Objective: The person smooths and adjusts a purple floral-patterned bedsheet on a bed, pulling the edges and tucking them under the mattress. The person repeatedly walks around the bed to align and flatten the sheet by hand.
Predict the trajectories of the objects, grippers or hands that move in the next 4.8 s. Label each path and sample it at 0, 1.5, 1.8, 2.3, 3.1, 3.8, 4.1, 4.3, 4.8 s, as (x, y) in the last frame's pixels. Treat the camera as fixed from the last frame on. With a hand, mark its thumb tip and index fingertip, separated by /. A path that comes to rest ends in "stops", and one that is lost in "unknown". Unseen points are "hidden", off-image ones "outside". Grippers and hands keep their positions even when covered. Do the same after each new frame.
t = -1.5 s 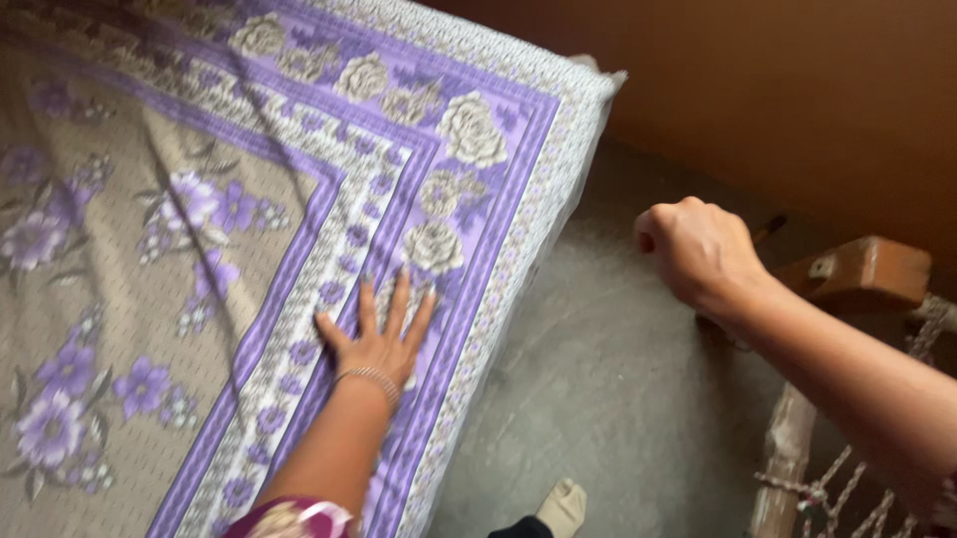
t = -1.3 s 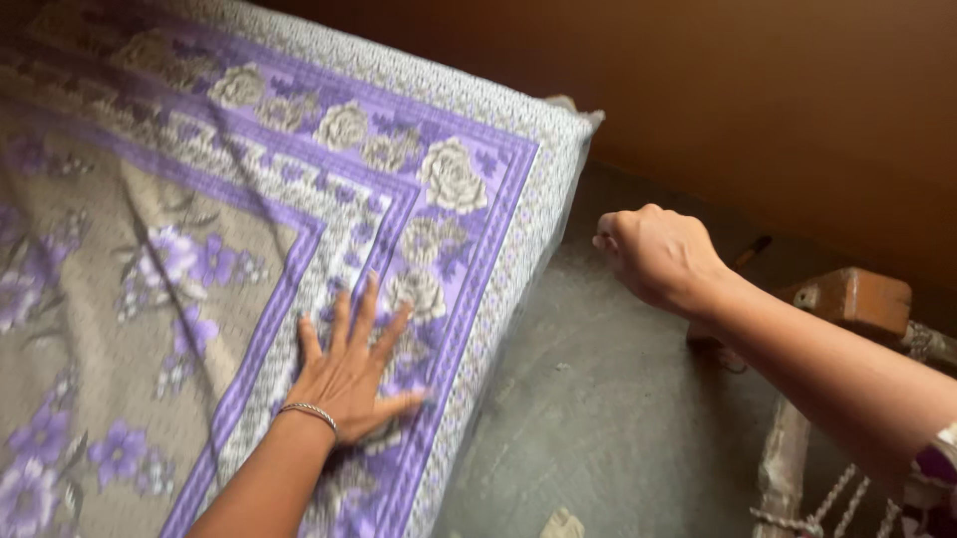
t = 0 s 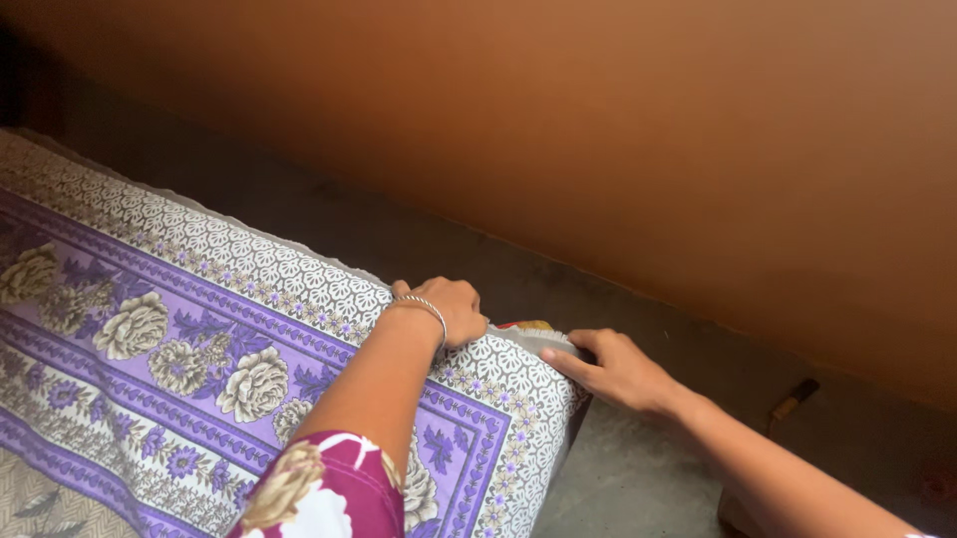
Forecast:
purple floral bedsheet: (209, 381) (164, 537) (164, 537) (164, 537) outside outside outside outside outside
left hand: (472, 324)/(473, 323) (419, 519)/(349, 483) outside outside outside outside outside outside outside
right hand: (551, 353)/(567, 364) (512, 471)/(551, 392) (522, 470)/(556, 439) (525, 453)/(534, 437) (517, 466)/(524, 449) (474, 445)/(463, 411) (463, 424)/(430, 372) (540, 446)/(516, 398) (457, 344)/(458, 298)

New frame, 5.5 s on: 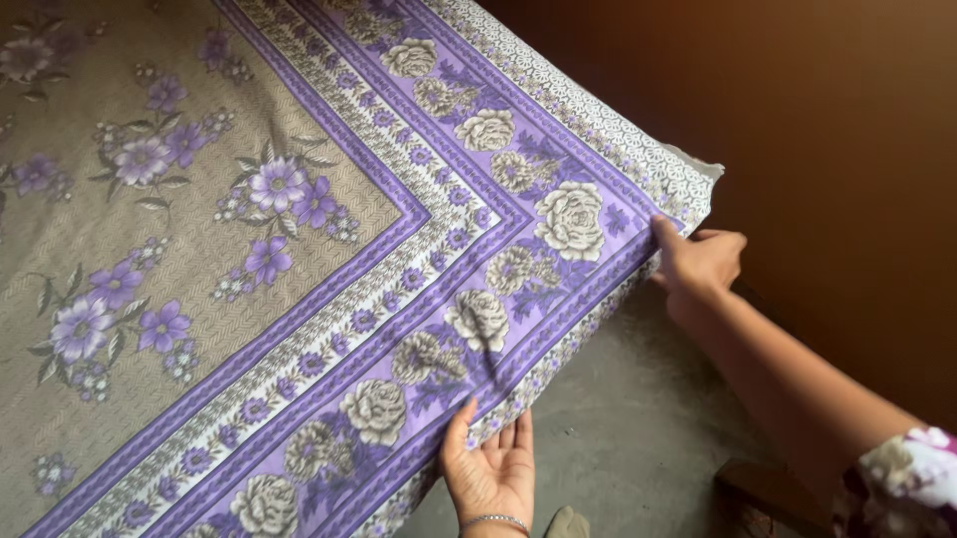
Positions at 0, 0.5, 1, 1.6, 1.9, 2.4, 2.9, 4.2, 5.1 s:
purple floral bedsheet: (284, 239) (198, 295) (118, 364) (110, 387) (77, 392) (70, 372) (105, 370) outside outside
left hand: (468, 407)/(484, 394) outside outside outside outside outside outside outside outside
right hand: (654, 222)/(700, 238) (470, 383)/(525, 373) (372, 492)/(414, 472) (348, 507)/(388, 498) (329, 462)/(424, 515) (354, 401)/(351, 390) (393, 456)/(399, 456) outside outside

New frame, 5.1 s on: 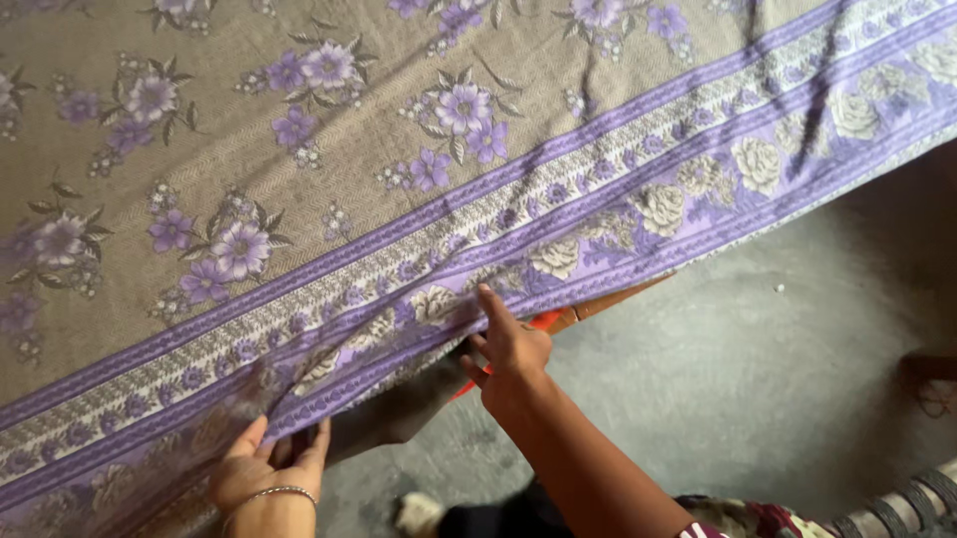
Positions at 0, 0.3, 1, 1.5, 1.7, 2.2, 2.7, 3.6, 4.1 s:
purple floral bedsheet: (366, 194) (350, 187) (302, 227) (164, 273) (155, 297) (153, 312) (157, 305) (94, 306) (128, 318)
left hand: (254, 424)/(272, 420) (240, 411)/(252, 398) (280, 476)/(299, 483) outside outside outside outside outside outside
right hand: (483, 296)/(494, 321) (468, 270)/(468, 273) (495, 343)/(540, 354) (258, 407)/(276, 393) (224, 451)/(226, 453) (217, 457)/(219, 462) (281, 450)/(303, 463) (281, 445)/(275, 436) (268, 480)/(290, 484)

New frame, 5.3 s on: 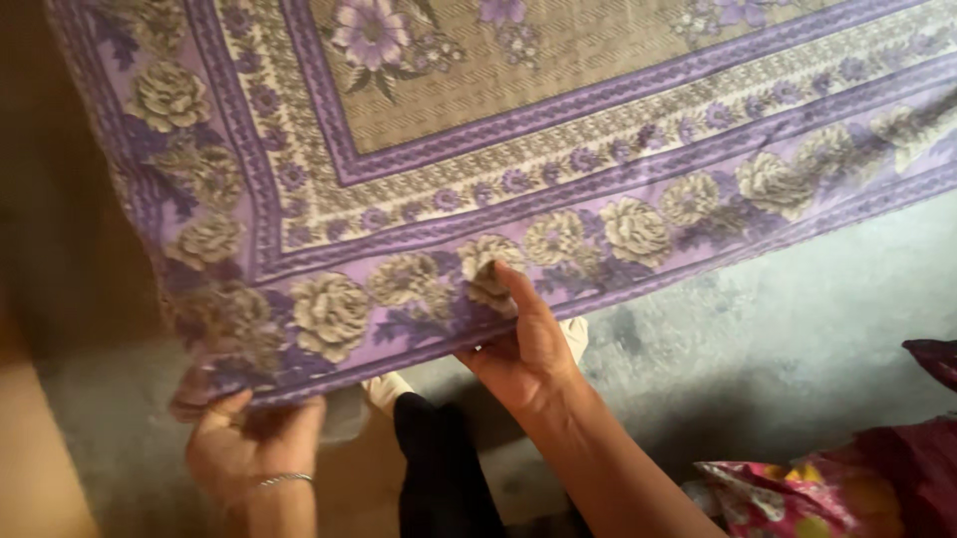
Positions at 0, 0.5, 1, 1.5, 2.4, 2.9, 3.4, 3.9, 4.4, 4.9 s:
purple floral bedsheet: (464, 157) (405, 106) (461, 109) (504, 25) (504, 25) (504, 25) (419, 92) (433, 105) (424, 96) (411, 110)
left hand: (225, 376)/(229, 339) (220, 361)/(240, 344) (255, 348)/(278, 356) (269, 217)/(206, 143) (305, 179)/(314, 81) (312, 207)/(212, 147) (291, 198)/(282, 210) (305, 199)/(272, 205) (297, 200)/(292, 207) (298, 180)/(300, 188)
right hand: (503, 272)/(484, 276) (414, 308)/(400, 298) (441, 342)/(441, 342) (476, 188)/(563, 153) (420, 184)/(503, 161) (337, 235)/(413, 223) (330, 261)/(399, 259) (377, 377)/(363, 352) (366, 369)/(364, 357) (378, 356)/(362, 361)

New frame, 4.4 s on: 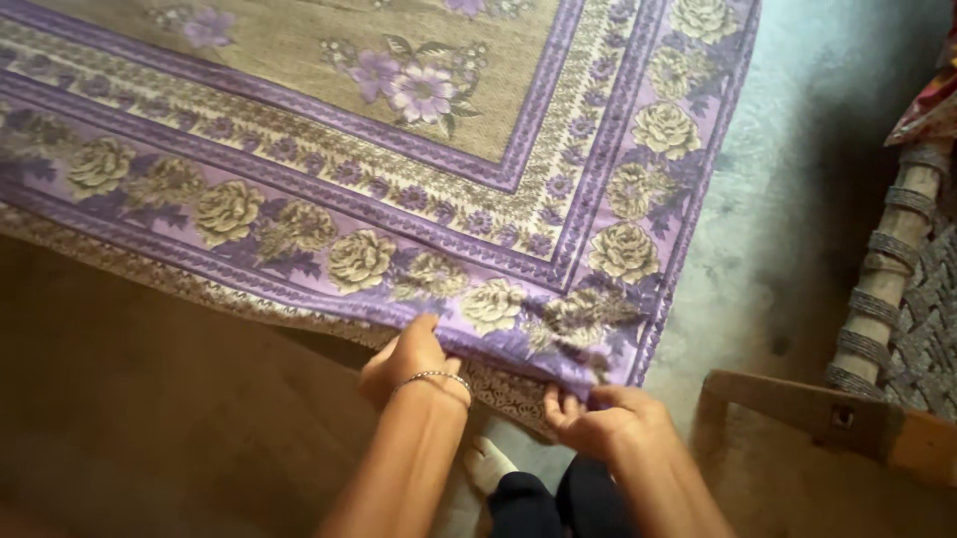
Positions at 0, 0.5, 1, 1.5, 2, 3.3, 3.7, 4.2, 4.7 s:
purple floral bedsheet: (426, 157) (433, 170) (437, 173) (418, 178) (415, 218) (425, 209) (451, 202) (470, 195) (461, 199)
left hand: (430, 316)/(429, 328) (424, 295)/(422, 306) (461, 338)/(455, 343) (466, 343)/(464, 353) (430, 383)/(441, 366) (485, 406)/(400, 420) (494, 356)/(415, 364) (497, 366)/(424, 367) (505, 361)/(449, 385)
right hand: (592, 377)/(579, 373) (600, 346)/(593, 363) (688, 424)/(666, 422) (635, 449)/(619, 429) (656, 481)/(634, 433) (604, 462)/(631, 460) (623, 447)/(635, 451) (629, 470)/(628, 442) (633, 474)/(658, 460)

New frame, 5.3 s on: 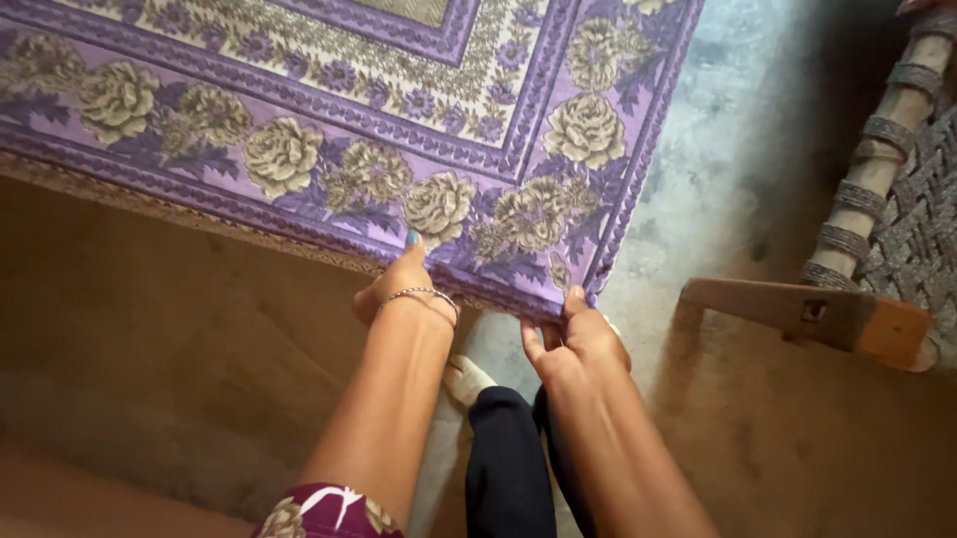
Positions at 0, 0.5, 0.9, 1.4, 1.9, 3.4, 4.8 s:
purple floral bedsheet: (404, 112) (387, 29) (394, 26) (358, 12) (372, 25) outside outside
left hand: (416, 235)/(386, 278) (401, 197)/(400, 198) (416, 238)/(414, 204) (379, 248)/(387, 208) (420, 248)/(423, 235) (373, 386)/(378, 261) unknown
right hand: (576, 293)/(568, 288) (653, 268)/(621, 241) (639, 300)/(623, 265) (640, 300)/(639, 280) (636, 305)/(639, 253) (542, 368)/(572, 250) unknown

